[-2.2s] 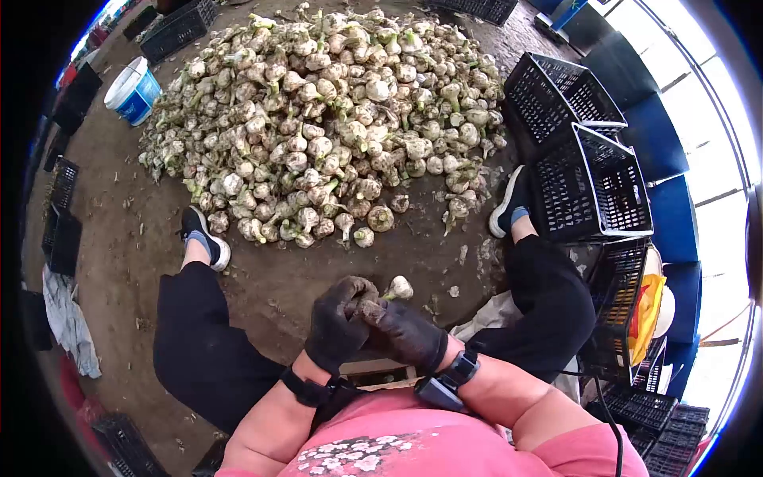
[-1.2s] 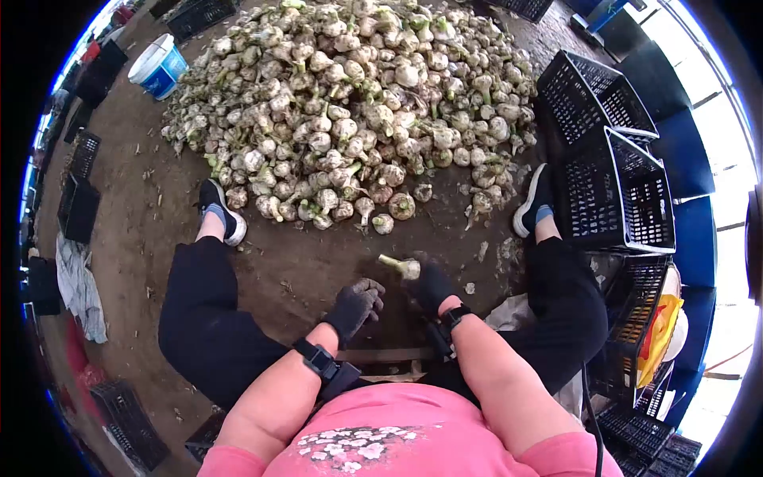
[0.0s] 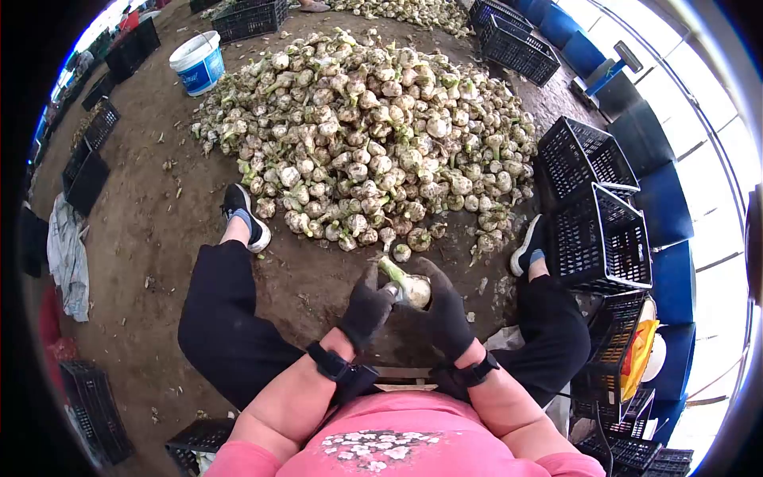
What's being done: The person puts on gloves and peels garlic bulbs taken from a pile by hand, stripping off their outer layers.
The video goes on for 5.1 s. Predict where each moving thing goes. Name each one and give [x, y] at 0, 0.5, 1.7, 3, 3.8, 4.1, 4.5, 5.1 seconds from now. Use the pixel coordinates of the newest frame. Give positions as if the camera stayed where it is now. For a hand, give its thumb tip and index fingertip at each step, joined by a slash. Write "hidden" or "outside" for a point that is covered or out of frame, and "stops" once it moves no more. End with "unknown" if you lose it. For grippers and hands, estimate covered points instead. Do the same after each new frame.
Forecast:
garlic bulb with green stem: [414, 291] [426, 292] [413, 287] [453, 313] hidden hidden [611, 267] [611, 267]
garlic bulb with yellowish stem: [485, 242] [485, 242] [485, 242] [485, 242] [461, 255] [432, 291] [432, 305] [434, 297]
small metal peeling knife: [391, 291] hidden hidden hidden [431, 298] [408, 283] [406, 300] [407, 298]
left hand: [395, 284]/[395, 259] [415, 297]/[427, 274] [410, 307]/[409, 268] [444, 320]/[453, 279] [438, 292]/[436, 283] [421, 267]/[425, 278] [415, 293]/[421, 280] [414, 288]/[419, 269]
right hand: [401, 300]/[416, 262] [426, 292]/[418, 278] [418, 299]/[427, 299] [461, 318]/[467, 287] [463, 261]/[461, 245] [422, 306]/[430, 275] [419, 317]/[434, 282] [428, 303]/[437, 275]

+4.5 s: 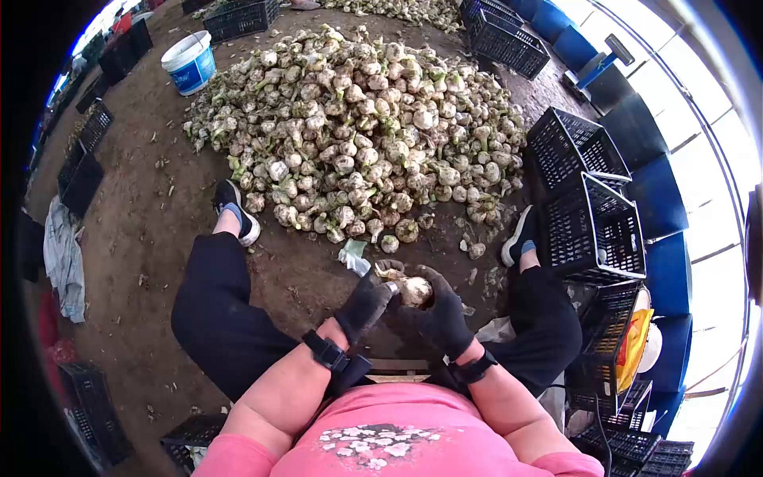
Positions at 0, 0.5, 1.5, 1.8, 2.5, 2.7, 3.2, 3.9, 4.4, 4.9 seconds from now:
garlic bulb with yellowish stem: [415, 291] [418, 284] [417, 293] [423, 283] [407, 288] [408, 284] [405, 277] [413, 286] [426, 300] [417, 292]
small metal peeling knife: [390, 287] [390, 285] hidden hidden hidden hidden [398, 304] [390, 302] [404, 302] [415, 302]
left hand: [398, 280]/[405, 268] [398, 275]/[402, 256] [406, 295]/[424, 267] [383, 284]/[389, 279] [387, 273]/[390, 263] [372, 288]/[373, 270] [408, 301]/[402, 260] [402, 303]/[420, 264] [433, 295]/[435, 260] [435, 287]/[438, 278]
right hand: [403, 304]/[417, 269] [410, 289]/[421, 261] [404, 309]/[404, 279] [428, 281]/[418, 271] [415, 283]/[404, 279] [425, 275]/[405, 272] [420, 284]/[420, 282] [410, 291]/[411, 282] [432, 309]/[445, 269] [460, 287]/[464, 274]

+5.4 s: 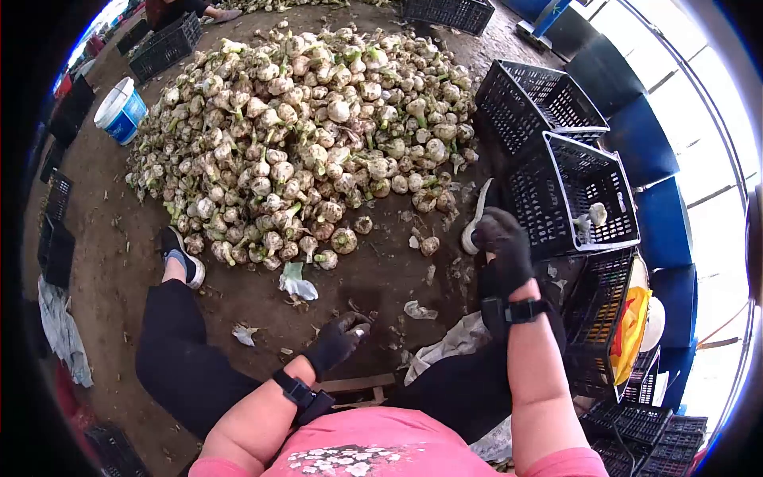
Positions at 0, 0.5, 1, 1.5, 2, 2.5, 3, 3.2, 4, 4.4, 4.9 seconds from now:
small garlic bulb with pale stem: [429, 246] [429, 246] [388, 274] [330, 313] [330, 328] [334, 313] [331, 329] [334, 315] [331, 327] [349, 309] [327, 314]
small metal peeling knife: [359, 329] [342, 305] [314, 322] [302, 310] [289, 333] [297, 327] hidden hidden hidden [292, 318] hidden
left hand: [364, 327]/[369, 321] [348, 299]/[348, 289] [317, 319]/[320, 308] [308, 298]/[317, 296] [295, 324]/[306, 315] [296, 322]/[301, 292] [294, 329]/[305, 316] [306, 329]/[313, 311] [308, 322]/[311, 312] [290, 320]/[288, 304] [323, 345]/[320, 334]
right hand: [485, 220]/[482, 208] [387, 272]/[393, 251] [364, 258]/[367, 242] [300, 331]/[299, 269] [302, 355]/[297, 317] [304, 340]/[306, 304] [322, 318]/[299, 328] [325, 322]/[319, 313] [335, 324]/[315, 319] [353, 318]/[347, 292] [316, 309]/[320, 303]

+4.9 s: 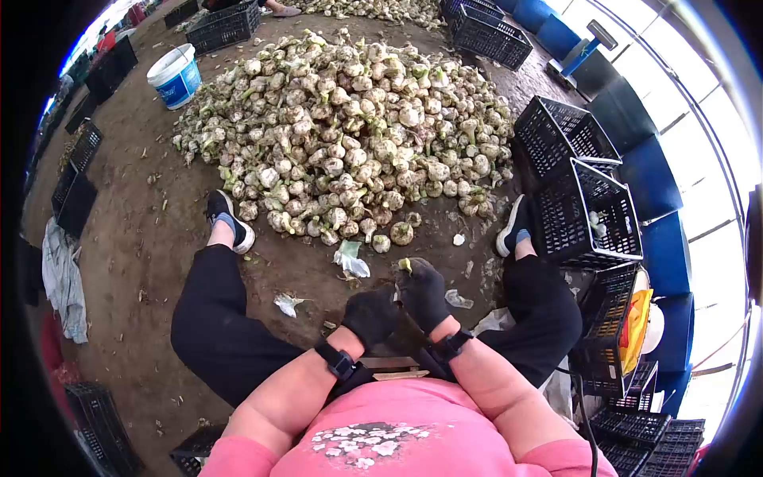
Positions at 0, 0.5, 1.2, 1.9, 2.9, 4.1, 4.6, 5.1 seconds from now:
small garlic bulb with pale stem: [404, 274] [386, 271] [388, 273] [405, 290] [596, 209] stops
large garlic bulb with long stem: hidden hidden hidden hidden [412, 269] [406, 289] [410, 292] [409, 300]
small metal peeling knife: hidden hidden hidden hidden [410, 284] [383, 285] hidden hidden
left hand: [398, 301]/[393, 293] [385, 290]/[382, 284] [382, 294]/[377, 284] [414, 295]/[417, 289] [414, 277]/[404, 245] [392, 279]/[392, 258] [398, 294]/[406, 256] [376, 300]/[374, 284]
right hand: [399, 266]/[401, 263] [410, 285]/[415, 279] [397, 274]/[408, 277] [418, 282]/[418, 268] [440, 242]/[437, 236] [401, 293]/[409, 253] [425, 268]/[414, 256] [412, 284]/[400, 280]

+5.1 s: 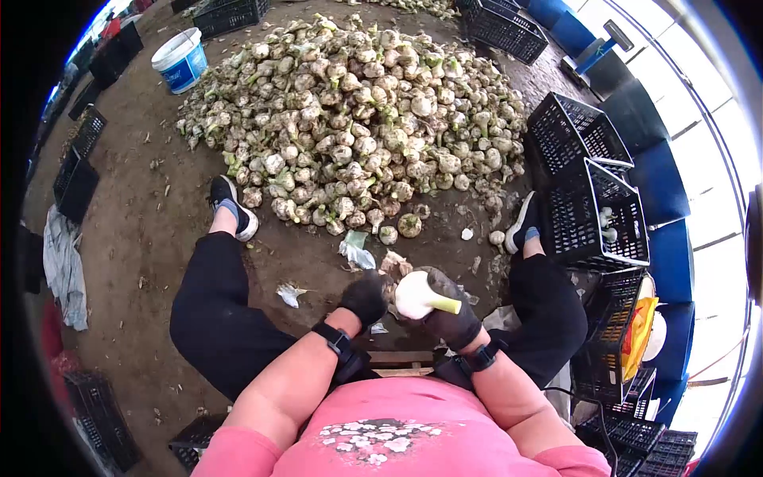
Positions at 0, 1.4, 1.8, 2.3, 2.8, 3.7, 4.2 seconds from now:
large garlic bulb with long stem: [415, 295] [409, 275] [600, 237] [609, 233] stops
small whitish garlic bulb: [496, 237] [496, 237] [496, 237] [461, 249] [409, 265] stops
small metal peeling knife: hidden hidden [410, 295] [408, 289] [388, 269] [377, 276] [376, 272]
left hand: [382, 293]/[380, 277] [405, 284]/[420, 263] [421, 289]/[424, 266] [416, 287]/[419, 268] [397, 257]/[403, 256] [385, 270]/[388, 246] [381, 267]/[389, 239]
right hand: [421, 283]/[409, 277] [449, 265]/[435, 262] [608, 239]/[601, 226] [482, 245]/[490, 237] [416, 263]/[411, 245] [399, 279]/[399, 259] [418, 263]/[398, 256]

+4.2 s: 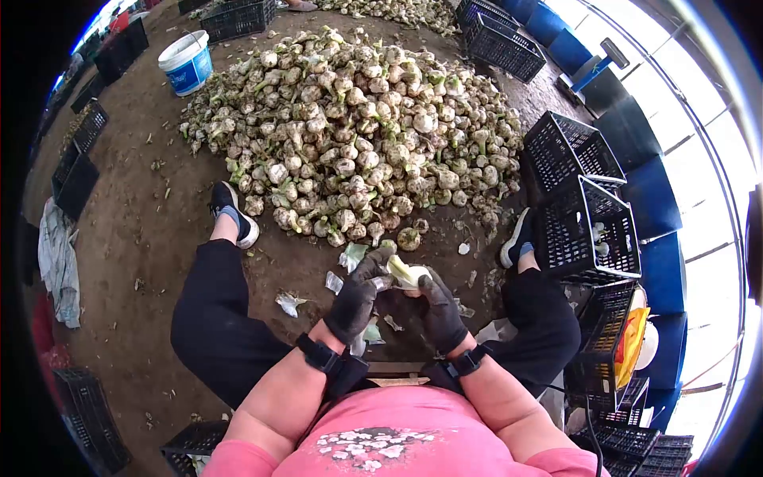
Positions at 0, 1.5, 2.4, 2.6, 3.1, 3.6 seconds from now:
small whitish garlic bulb: [414, 279] [410, 296] [408, 286] [405, 283] [404, 287] [398, 286]
small metal peeling knife: [381, 283] hidden [402, 307] hidden hidden hidden
left hand: [386, 278]/[394, 251] [401, 302]/[419, 272] [410, 304]/[407, 266] [406, 304]/[402, 264] [399, 306]/[406, 270] [395, 302]/[397, 264]
right hand: [423, 274]/[403, 268] [401, 307]/[408, 274] [419, 283]/[411, 274] [409, 293]/[417, 293] [412, 289]/[410, 293] [410, 290]/[412, 288]

